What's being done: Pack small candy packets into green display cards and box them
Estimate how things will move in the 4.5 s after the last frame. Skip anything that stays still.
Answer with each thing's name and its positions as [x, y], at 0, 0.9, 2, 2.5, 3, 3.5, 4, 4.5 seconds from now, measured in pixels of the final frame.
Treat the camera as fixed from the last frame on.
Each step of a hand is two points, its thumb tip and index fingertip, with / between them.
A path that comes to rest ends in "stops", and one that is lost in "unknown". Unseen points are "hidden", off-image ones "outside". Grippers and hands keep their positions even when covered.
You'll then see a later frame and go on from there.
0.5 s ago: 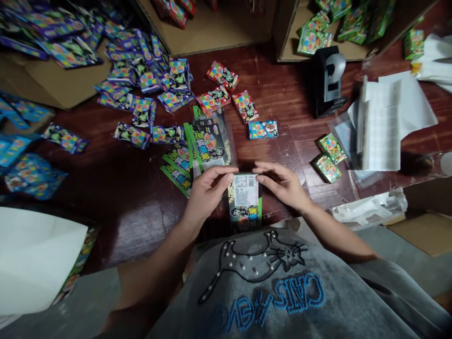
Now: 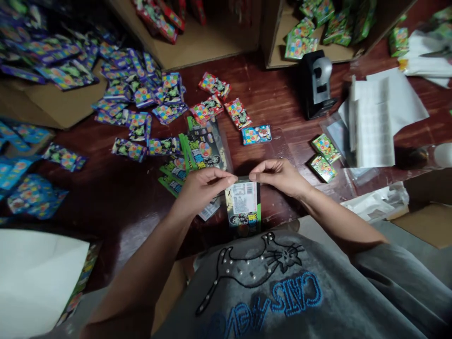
green and black display card pack: [243, 205] [247, 210] [247, 210] [247, 210] [247, 210] [247, 210] [243, 199] [235, 211]
white sticker sheet: hidden [374, 132] [286, 186] [284, 181] [285, 173] [287, 169] [281, 156] [281, 156]
left hand: [235, 178]/[232, 179] [242, 167]/[239, 153] [288, 164]/[277, 168] [282, 158]/[274, 161] [279, 151]/[272, 152] [284, 144]/[276, 148] [232, 170]/[233, 174] [227, 185]/[228, 185]
right hand: [247, 178]/[250, 177] [360, 157]/[361, 161] [309, 166]/[307, 166] [323, 160]/[316, 157] [324, 150]/[321, 159] [313, 142]/[309, 120] [290, 155]/[287, 117] [232, 183]/[215, 151]

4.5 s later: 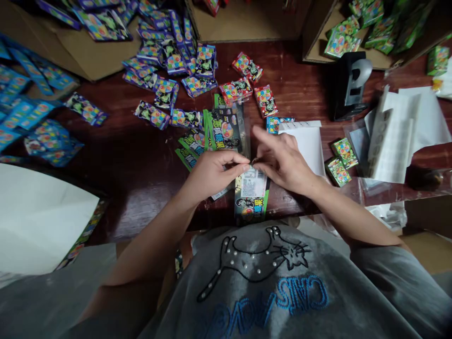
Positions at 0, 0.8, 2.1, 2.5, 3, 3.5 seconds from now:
green and black display card pack: [251, 194] [242, 174] [240, 210] [245, 211] [244, 211] [135, 184]
left hand: [248, 167]/[248, 168] [228, 204]/[218, 183] [233, 180]/[232, 180] [238, 188]/[238, 183] [238, 187]/[238, 183] [119, 164]/[116, 159]
right hand: [254, 165]/[247, 130] [269, 164]/[297, 125] [248, 177]/[262, 134] [265, 186]/[260, 160] [250, 184]/[250, 180] [226, 193]/[220, 149]

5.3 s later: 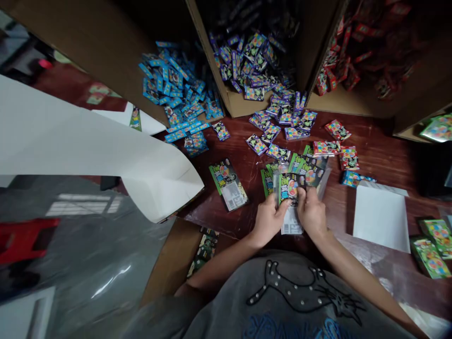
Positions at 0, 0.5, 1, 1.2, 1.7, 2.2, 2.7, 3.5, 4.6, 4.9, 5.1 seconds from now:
green and black display card pack: [288, 200] [289, 203] [289, 203] [280, 190] [289, 203] [293, 199] stops
blue candy packet: [357, 179] [357, 179] [357, 179] [351, 175] [347, 182] [342, 185] [344, 187] [365, 253] [333, 242] stops
purple candy packet: [278, 153] [278, 153] [278, 153] [278, 153] [278, 153] [291, 159] [309, 167] [365, 245] [370, 246] stops
red candy packet: [326, 148] [326, 148] [326, 148] [326, 148] [326, 148] [326, 148] [326, 148] [326, 148] [326, 148] [334, 144] [380, 157]
green candy packet: [430, 258] [430, 258] [430, 258] [430, 258] [430, 258] [430, 258] [430, 258] [430, 258] [415, 256] [411, 255] [415, 256]
right hand: [301, 191]/[300, 193] [357, 169]/[373, 152] [348, 168]/[348, 138] [350, 168]/[370, 147] [349, 194]/[346, 164] [341, 200]/[341, 161] [340, 200]/[348, 163] [366, 276]/[394, 238] [425, 260]/[407, 230] [407, 272]/[433, 238] [403, 283]/[448, 246]

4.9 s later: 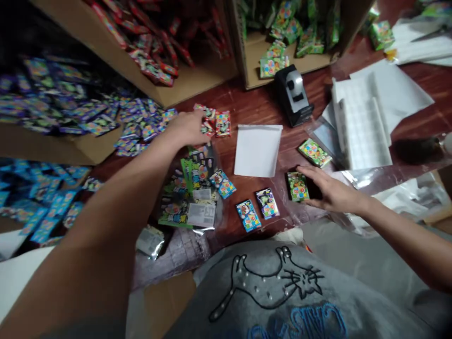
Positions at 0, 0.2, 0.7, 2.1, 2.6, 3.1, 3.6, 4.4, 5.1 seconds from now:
green and black display card pack: [188, 213] [188, 213] [188, 213] [188, 213] [189, 233] [189, 236] [204, 241] [200, 241] [207, 238]
blue candy packet: [248, 216] [248, 216] [248, 216] hidden [230, 216] [233, 209] [238, 228] [234, 225] hidden
purple candy packet: [267, 203] [267, 203] [267, 203] [267, 203] [267, 203] [267, 203] [267, 203] [258, 207] [251, 210]
red candy packet: [206, 128] [224, 125] [288, 194] [270, 209] [270, 209] [270, 209] [270, 209] hidden hidden
green candy packet: [297, 186] [301, 183] [311, 192] [293, 210] [288, 211] [288, 211] [288, 211] [288, 211] hidden
left hand: [205, 129]/[197, 114] [233, 133]/[236, 124] [290, 207]/[293, 176] [256, 224]/[265, 189] [208, 238]/[206, 210] [206, 241]/[198, 211] [218, 247]/[213, 219] [217, 247]/[205, 220] [220, 242]/[212, 216]
right hand: [303, 198]/[297, 165] [307, 207]/[310, 162] [310, 211]/[312, 170] [294, 229]/[286, 187] [231, 242]/[222, 200] [232, 226]/[224, 196] [243, 247]/[220, 221] [242, 253]/[224, 216] [252, 232]/[237, 199]

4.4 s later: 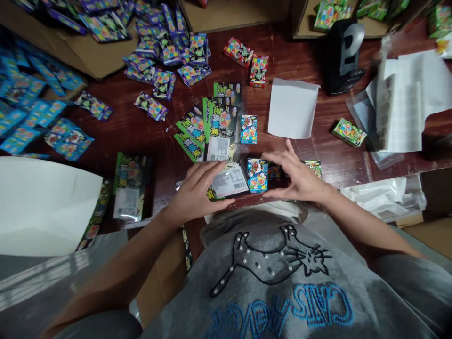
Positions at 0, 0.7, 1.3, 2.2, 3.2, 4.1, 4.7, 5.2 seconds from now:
green and black display card pack: [220, 182] [223, 184] [235, 180] [245, 181] [259, 173] [266, 168] [275, 172] [259, 170]
red candy packet: hidden hidden hidden [284, 174] [294, 166] hidden hidden hidden
green candy packet: [313, 169] hidden hidden hidden hidden [306, 162] [301, 140] hidden
left hand: [231, 196]/[228, 163] [232, 194]/[231, 165] [243, 191]/[246, 162] [256, 191]/[258, 159] [272, 184]/[271, 155] [277, 180]/[285, 148] [279, 150]/[276, 145] [253, 157]/[239, 140]
right hand: [264, 200]/[259, 155] [270, 188]/[264, 151] [270, 187]/[266, 143] [281, 192]/[270, 163] [291, 179]/[286, 146] [311, 173]/[298, 150] [315, 152]/[281, 134] [272, 151]/[270, 127]

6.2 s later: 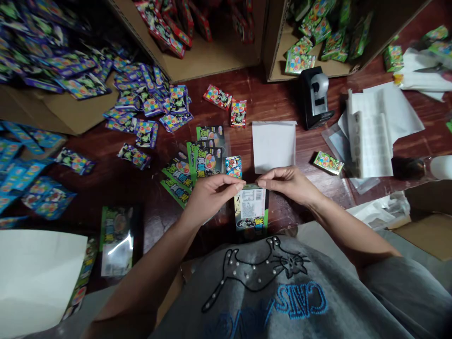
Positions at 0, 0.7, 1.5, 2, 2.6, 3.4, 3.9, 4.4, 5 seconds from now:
green and black display card pack: [251, 211] [249, 199] [249, 199] [249, 199] [249, 208] [221, 192] [248, 211] [245, 222] [247, 226]
white sticker sheet: [274, 146] [268, 154] [268, 161] [271, 161] [272, 152] stops
left hand: [243, 186]/[242, 186] [260, 133]/[261, 116] [261, 136]/[264, 118] [260, 135]/[263, 118] [239, 187]/[244, 186] [191, 201]/[168, 178] [234, 212]/[222, 185] [227, 203]/[226, 195] [238, 210]/[235, 203]
right hand: [258, 186]/[257, 185] [270, 129]/[271, 121] [279, 135]/[279, 137] [275, 138]/[273, 108] [248, 188]/[237, 152] [268, 190]/[286, 146] [249, 197]/[268, 155] [251, 200]/[265, 155] [258, 203]/[258, 161]

